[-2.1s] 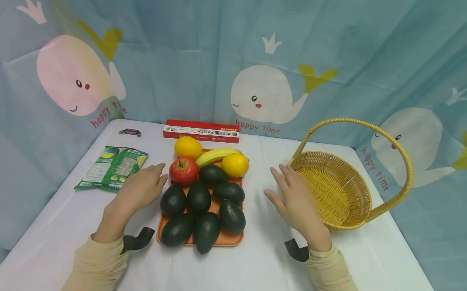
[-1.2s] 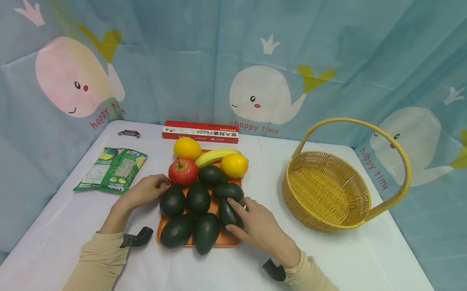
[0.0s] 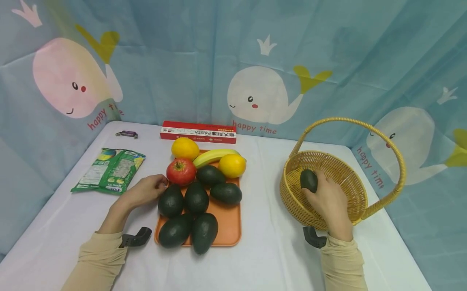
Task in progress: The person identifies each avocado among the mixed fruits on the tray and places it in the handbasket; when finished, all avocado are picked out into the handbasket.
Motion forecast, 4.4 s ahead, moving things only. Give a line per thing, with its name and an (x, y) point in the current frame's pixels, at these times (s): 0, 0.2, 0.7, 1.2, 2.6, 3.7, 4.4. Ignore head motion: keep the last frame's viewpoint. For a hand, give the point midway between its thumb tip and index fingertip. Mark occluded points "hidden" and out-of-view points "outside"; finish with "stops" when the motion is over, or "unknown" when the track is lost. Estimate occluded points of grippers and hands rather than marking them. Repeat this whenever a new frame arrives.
dark green avocado: (309, 181) (303, 190) (301, 193) (309, 182) stops
dark green avocado: (204, 232) (204, 232) (204, 232) (204, 233) (281, 178) (299, 190) (301, 191)
right hand: (306, 182) (300, 190) (300, 179) (206, 231) (273, 179) (297, 189) (294, 189)

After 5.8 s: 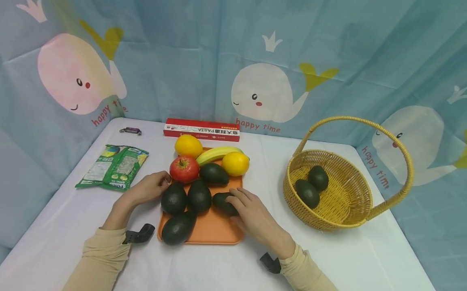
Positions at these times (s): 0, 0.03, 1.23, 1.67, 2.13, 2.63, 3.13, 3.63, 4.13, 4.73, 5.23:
dark green avocado: (227, 203) (227, 203) (304, 181) (303, 186) (303, 188) (307, 194) stops
dark green avocado: (178, 228) (178, 228) (178, 228) (178, 228) (178, 228) (178, 228) (178, 230) (180, 230) (237, 183) (314, 175) (305, 182)
right hand: (224, 211) (224, 212) (301, 177) (299, 186) (299, 189) (249, 192) (177, 234) (173, 238) (233, 188) (312, 172) (300, 179)

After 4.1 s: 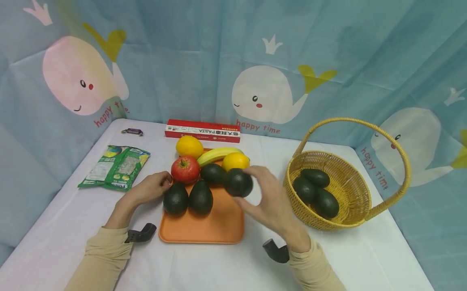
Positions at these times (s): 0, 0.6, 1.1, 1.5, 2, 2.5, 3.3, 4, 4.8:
dark green avocado: (238, 183) (314, 176) (305, 182) (302, 186) (300, 185) (300, 192) stops
dark green avocado: (201, 198) (201, 198) (201, 198) (201, 198) (201, 198) (201, 198) (207, 198) (209, 211) (306, 178)
right hand: (234, 187) (312, 173) (299, 179) (296, 184) (299, 190) (255, 182) (199, 209) (201, 215) (301, 176)

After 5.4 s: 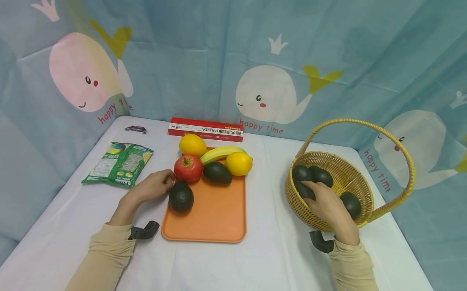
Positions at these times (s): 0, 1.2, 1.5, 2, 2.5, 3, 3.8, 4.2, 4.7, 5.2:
dark green avocado: (217, 173) (216, 172) (215, 173) (218, 187) (260, 190) (318, 181) (320, 182) (322, 183) (322, 189) (322, 190)
right hand: (300, 193) (215, 181) (206, 180) (207, 193) (253, 189) (315, 181) (320, 182) (318, 181) (318, 190) (298, 181)

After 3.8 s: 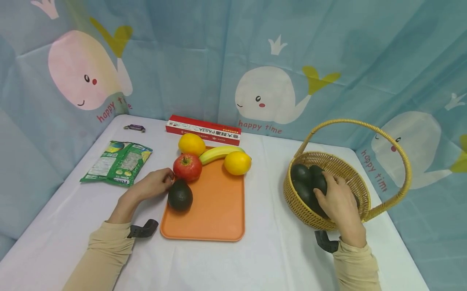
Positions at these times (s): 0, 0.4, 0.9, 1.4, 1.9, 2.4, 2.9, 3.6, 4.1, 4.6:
dark green avocado: (318, 181) (320, 183) (320, 189) (320, 190) (321, 191) (321, 191) (321, 191) (321, 191) hidden hidden
dark green avocado: (180, 196) (180, 196) (180, 196) (180, 196) (180, 196) (179, 196) (186, 198) (228, 198) (308, 180) (313, 179)
right hand: (318, 182) (316, 180) (316, 189) (297, 181) (207, 201) (174, 212) (182, 213) (220, 200) (304, 179) (310, 177)

